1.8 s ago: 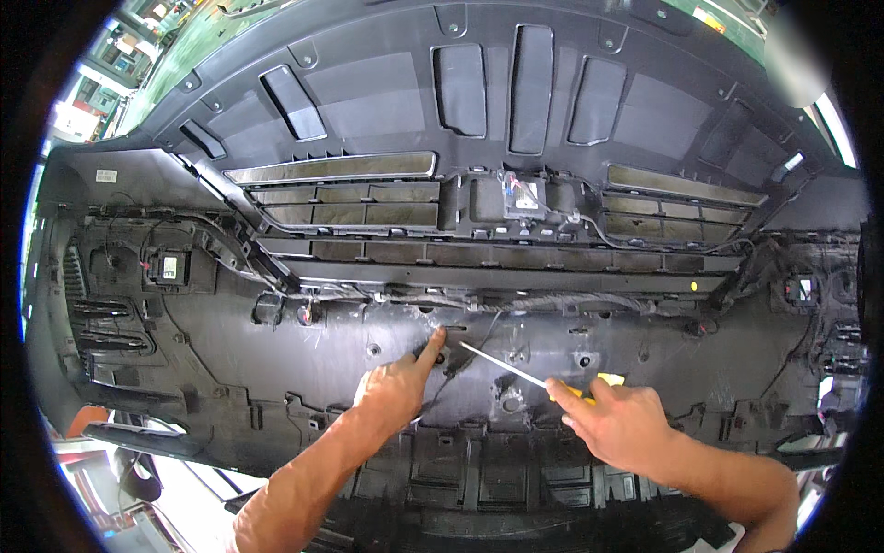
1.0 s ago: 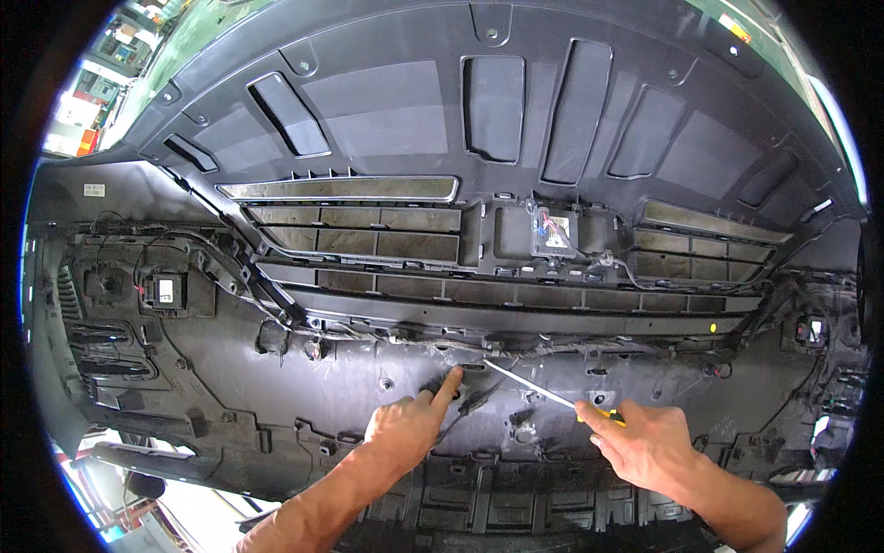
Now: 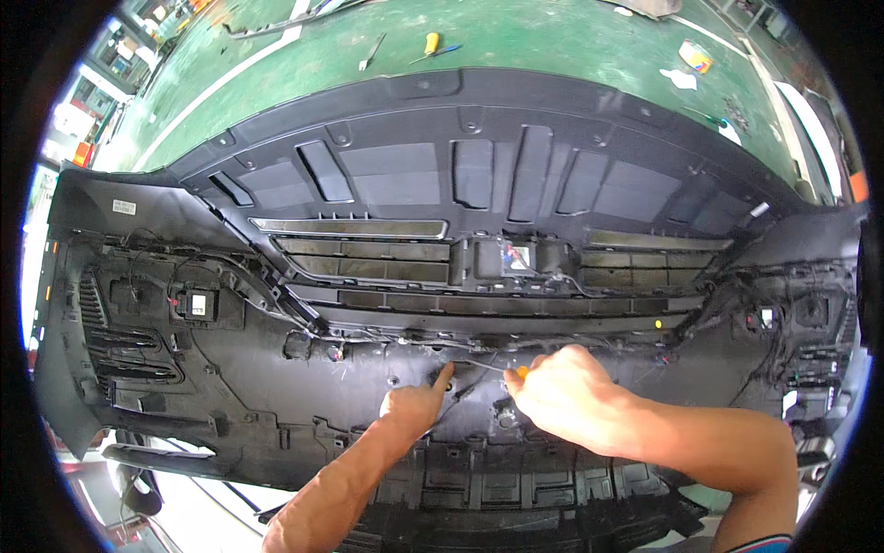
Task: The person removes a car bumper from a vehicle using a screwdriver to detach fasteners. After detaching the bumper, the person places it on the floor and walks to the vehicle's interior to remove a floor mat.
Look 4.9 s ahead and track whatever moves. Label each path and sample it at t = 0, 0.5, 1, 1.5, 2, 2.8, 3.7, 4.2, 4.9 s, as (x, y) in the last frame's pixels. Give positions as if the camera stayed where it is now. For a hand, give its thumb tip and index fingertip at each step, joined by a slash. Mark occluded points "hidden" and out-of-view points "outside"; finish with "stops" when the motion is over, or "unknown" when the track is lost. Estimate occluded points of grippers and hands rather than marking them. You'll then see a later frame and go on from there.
yellow and green screwdriver: (521, 372) (658, 404) (631, 379) (632, 370) (678, 444) (659, 481) (651, 476) stops
left hand: (427, 406)/(448, 365) (443, 394)/(466, 350) (518, 400)/(538, 358) (525, 401)/(541, 362) (568, 435)/(574, 426) (553, 434)/(561, 424) (543, 419)/(550, 421) stops
right hand: (539, 393)/(518, 365) (669, 427)/(660, 396) (646, 407)/(635, 379) (648, 394)/(633, 371) (683, 468)/(682, 435) (663, 509)/(670, 473) (659, 507)/(666, 474) stops

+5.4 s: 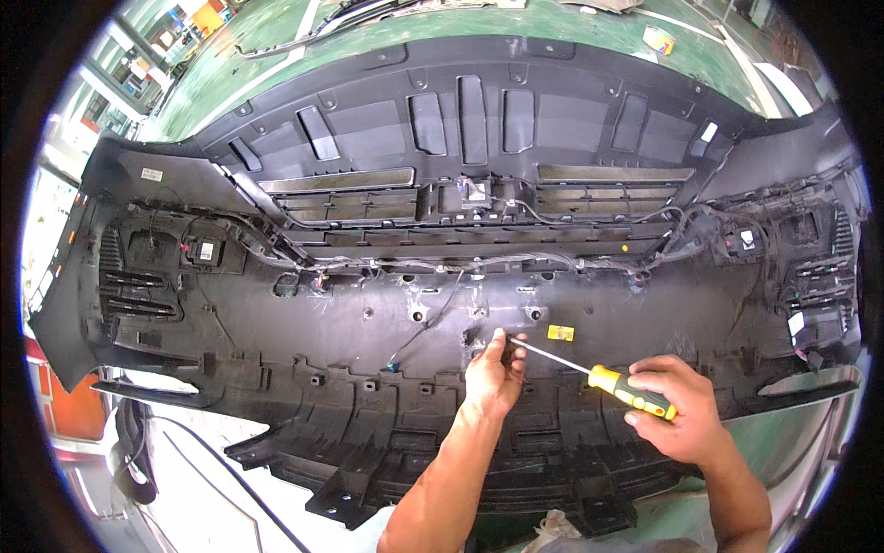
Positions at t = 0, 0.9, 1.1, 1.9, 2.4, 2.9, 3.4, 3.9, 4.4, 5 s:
yellow and green screwdriver: (597, 376) (530, 338) (523, 331) (473, 344) (466, 343) (471, 336) (466, 345) (479, 336) stops
small dark screw: (507, 337) (493, 324) (492, 321) hidden hidden hidden hidden hidden hidden hidden
left hand: (495, 332)/(507, 334) (490, 331)/(494, 326) (491, 331)/(496, 324) (395, 533)/(408, 517) (335, 540)/(332, 499) (352, 531)/(346, 494) (357, 524)/(345, 490) stops
right hand: (633, 416)/(634, 381) (570, 365)/(561, 337) (555, 348)/(547, 324) (486, 350)/(471, 314) (483, 345)/(481, 322) (483, 329)/(488, 305) (484, 350)/(479, 329) (500, 336)/(508, 322) (487, 336)/(489, 310) (510, 353)/(502, 321)

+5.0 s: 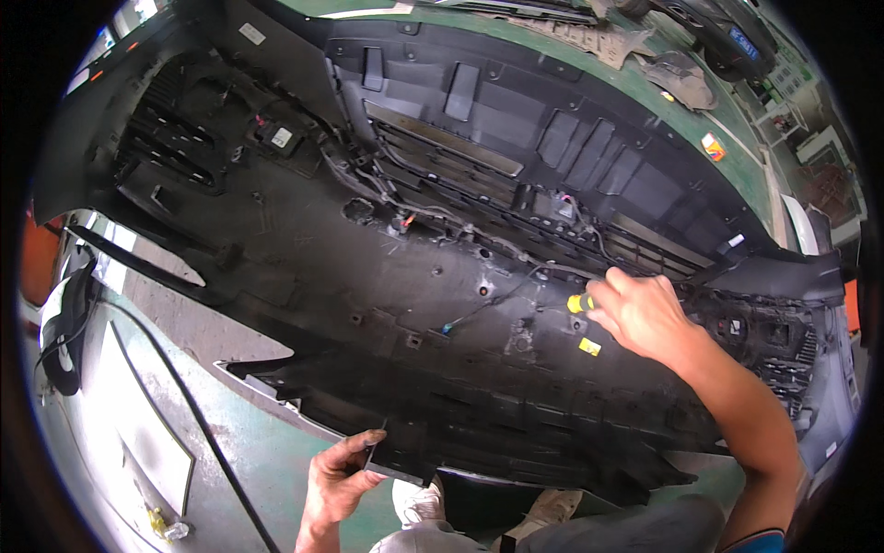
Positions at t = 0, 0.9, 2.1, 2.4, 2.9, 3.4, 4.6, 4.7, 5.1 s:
yellow and green screwdriver: (577, 304) (573, 297) (563, 303) (571, 302) (630, 285) (715, 323) (704, 374) stops
left hand: (391, 475)/(376, 433) (383, 472)/(368, 430) (384, 471)/(368, 427) (387, 465)/(371, 422) (321, 481)/(337, 465) (550, 394)/(536, 379) (639, 285)/(639, 296) (640, 286)/(639, 297) (636, 297)/(635, 303)
right hand: (601, 326)/(599, 300) (585, 294)/(600, 289) (576, 305)/(585, 298) (594, 320)/(595, 300) (658, 311)/(661, 278) (741, 356)/(743, 325) (731, 404)/(725, 386) stops

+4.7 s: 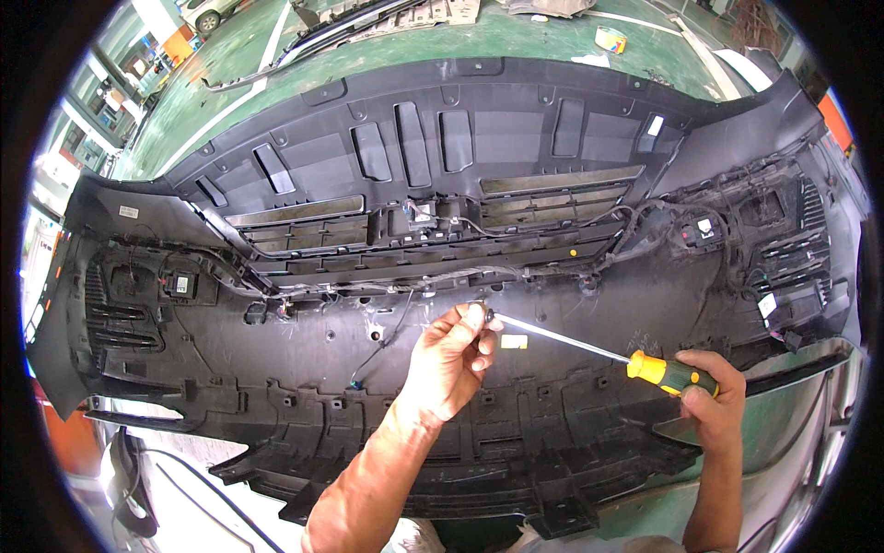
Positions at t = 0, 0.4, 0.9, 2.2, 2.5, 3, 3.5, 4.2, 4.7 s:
yellow and green screwdriver: (637, 364) (637, 368) (659, 280) (589, 236) (583, 237) (573, 242) (566, 243) (561, 242) (554, 239)
small dark screw: (489, 314) (496, 322) (526, 292) hidden hidden hidden hidden hidden hidden
left hand: (471, 308)/(480, 318) (483, 316)/(489, 321) (514, 286)/(521, 292) (522, 354)/(528, 362) stops
right hand: (686, 398)/(681, 364) (686, 401)/(683, 364) (722, 277)/(722, 249) (613, 214)/(615, 195) (604, 218)/(608, 198) (593, 228)/(590, 205) (584, 231)/(577, 209) (576, 230)/(574, 210) (555, 239)/(558, 208)

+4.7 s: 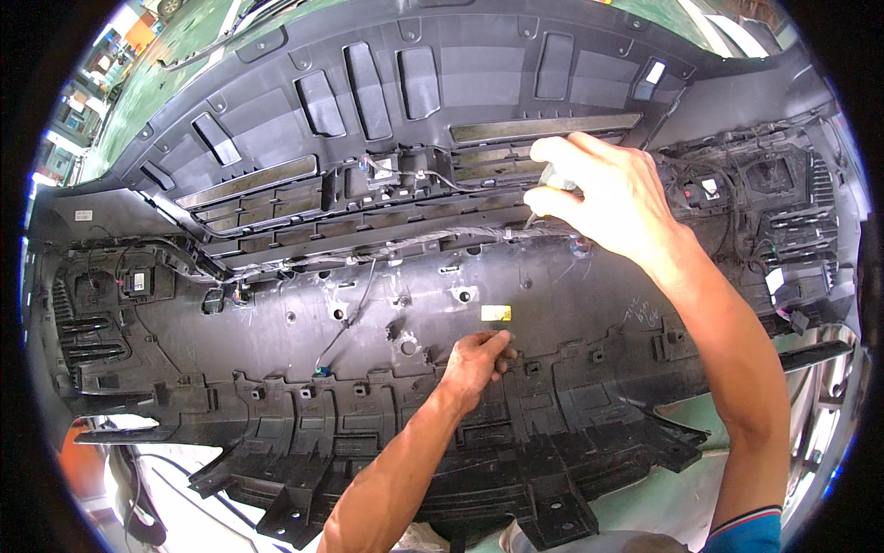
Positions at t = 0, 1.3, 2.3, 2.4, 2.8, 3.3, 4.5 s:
yellow and green screwdriver: (543, 194) (561, 184) (565, 241) (565, 241) (563, 244) (543, 243) (546, 243)
left hand: (506, 333)/(512, 344) (467, 333)/(449, 292) (469, 333)/(451, 292) (469, 333)/(451, 292) (469, 333)/(450, 292) (472, 333)/(454, 291) (474, 333)/(459, 295)
right hand: (545, 194)/(547, 154) (574, 158)/(592, 148) (594, 255)/(599, 226) (595, 255)/(600, 226) (594, 260)/(596, 230) (580, 258)/(559, 237) (571, 256)/(571, 234)

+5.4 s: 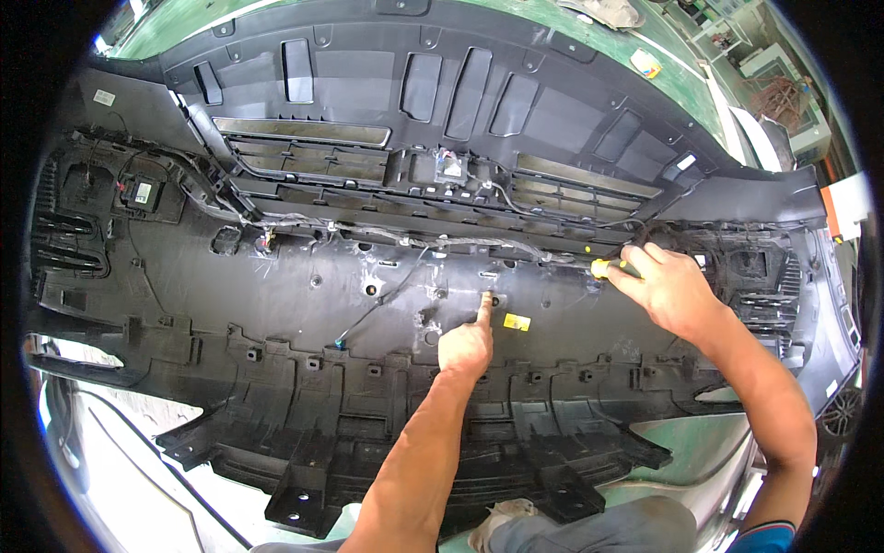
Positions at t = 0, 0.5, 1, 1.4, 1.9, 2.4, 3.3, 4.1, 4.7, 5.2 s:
right hand: (619, 288)/(612, 267) (629, 289)/(616, 268) (622, 274)/(620, 253) (616, 277)/(614, 254) (617, 268)/(618, 245) (615, 267)/(623, 248) (616, 272)/(615, 246) (622, 289)/(608, 265) (609, 272)/(609, 253) (612, 277)/(612, 265)

